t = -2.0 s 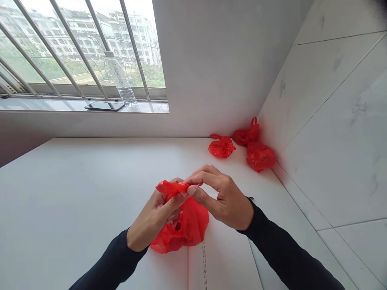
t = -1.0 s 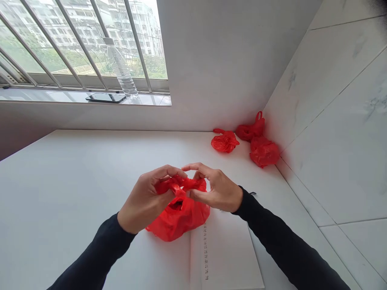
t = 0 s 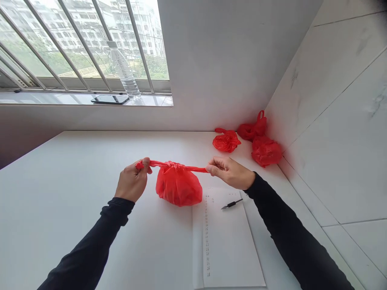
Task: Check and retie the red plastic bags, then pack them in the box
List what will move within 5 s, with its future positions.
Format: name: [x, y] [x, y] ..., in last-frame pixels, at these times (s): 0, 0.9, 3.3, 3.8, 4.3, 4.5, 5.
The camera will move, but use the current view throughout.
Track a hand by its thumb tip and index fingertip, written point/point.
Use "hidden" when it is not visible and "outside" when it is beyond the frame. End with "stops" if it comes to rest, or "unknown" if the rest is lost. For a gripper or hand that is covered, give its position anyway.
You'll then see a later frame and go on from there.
red plastic bag: [179, 184] [163, 201] hidden hidden hidden hidden hidden
red plastic bag: [267, 151] [267, 151] [267, 151] [267, 151] [263, 144] [265, 145] [207, 176]
right hand: [204, 169]/[211, 175] [167, 219]/[181, 215] [168, 257]/[170, 258] [233, 144]/[230, 137] [265, 145]/[268, 139] [267, 137]/[267, 134] [215, 170]/[206, 159]

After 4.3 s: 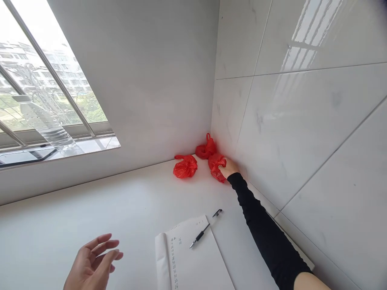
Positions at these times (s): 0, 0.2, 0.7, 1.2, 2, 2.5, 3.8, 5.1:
red plastic bag: [217, 167] [216, 169] [162, 230] [156, 245] [158, 249] [153, 256] [146, 258] [139, 248]
right hand: [220, 166]/[221, 161] [217, 161]/[217, 158] [171, 216]/[159, 208] [169, 229]/[154, 216] [166, 230]/[154, 225] [162, 232]/[156, 226] [169, 227]/[155, 216] [161, 209]/[165, 217]

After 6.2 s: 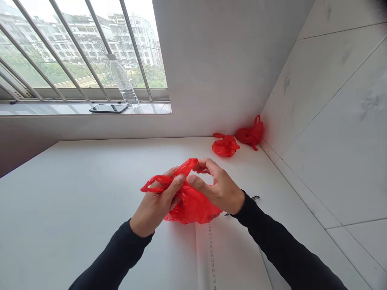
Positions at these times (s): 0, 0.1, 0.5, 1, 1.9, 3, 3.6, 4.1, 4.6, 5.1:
red plastic bag: [191, 201] [191, 206] [186, 209] [186, 210] [186, 206] [190, 210] [193, 209] [193, 204] [194, 206] [198, 206]
left hand: [188, 174]/[191, 175] [191, 179]/[193, 171] [176, 172]/[190, 180] [177, 176]/[191, 176] [187, 180]/[188, 175] [179, 184]/[191, 178] [179, 183]/[186, 179] [182, 184]/[188, 180] [178, 183]/[183, 179] [186, 185]/[190, 175]
right hand: [187, 179]/[190, 171] [189, 176]/[191, 171] [200, 175]/[201, 176] [204, 180]/[200, 182] [199, 176]/[195, 174] [189, 191]/[186, 185] [188, 189]/[196, 201] [194, 175]/[195, 183] [189, 184]/[187, 182] [197, 172]/[196, 170]

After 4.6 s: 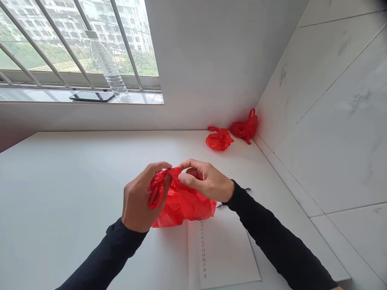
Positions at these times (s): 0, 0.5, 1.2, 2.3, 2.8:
red plastic bag: [184, 201] [188, 201] [185, 197] [181, 175] [181, 185]
left hand: [167, 177]/[172, 173] [176, 179]/[180, 169] [169, 169]/[175, 172] [155, 158]/[159, 157] [153, 159]/[156, 170]
right hand: [178, 178]/[177, 176] [187, 165]/[187, 164] [189, 162]/[188, 163] [197, 158]/[198, 157] [191, 158]/[189, 167]

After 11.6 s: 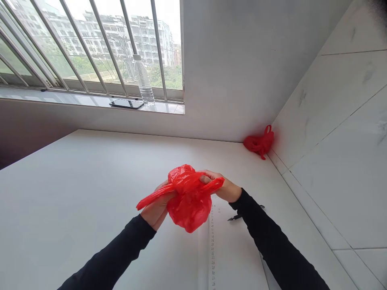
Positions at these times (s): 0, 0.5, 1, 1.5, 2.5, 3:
red plastic bag: [189, 198] [188, 202] [195, 209] [188, 207] [186, 206] [194, 199]
left hand: [184, 188]/[186, 184] [186, 190]/[188, 185] [195, 200]/[197, 193] [192, 194]/[191, 195] [188, 186]/[190, 190] [193, 190]/[194, 182]
right hand: [199, 176]/[192, 180] [205, 168]/[192, 177] [198, 176]/[197, 177] [194, 184]/[192, 186] [196, 178]/[189, 186] [196, 178]/[196, 179]

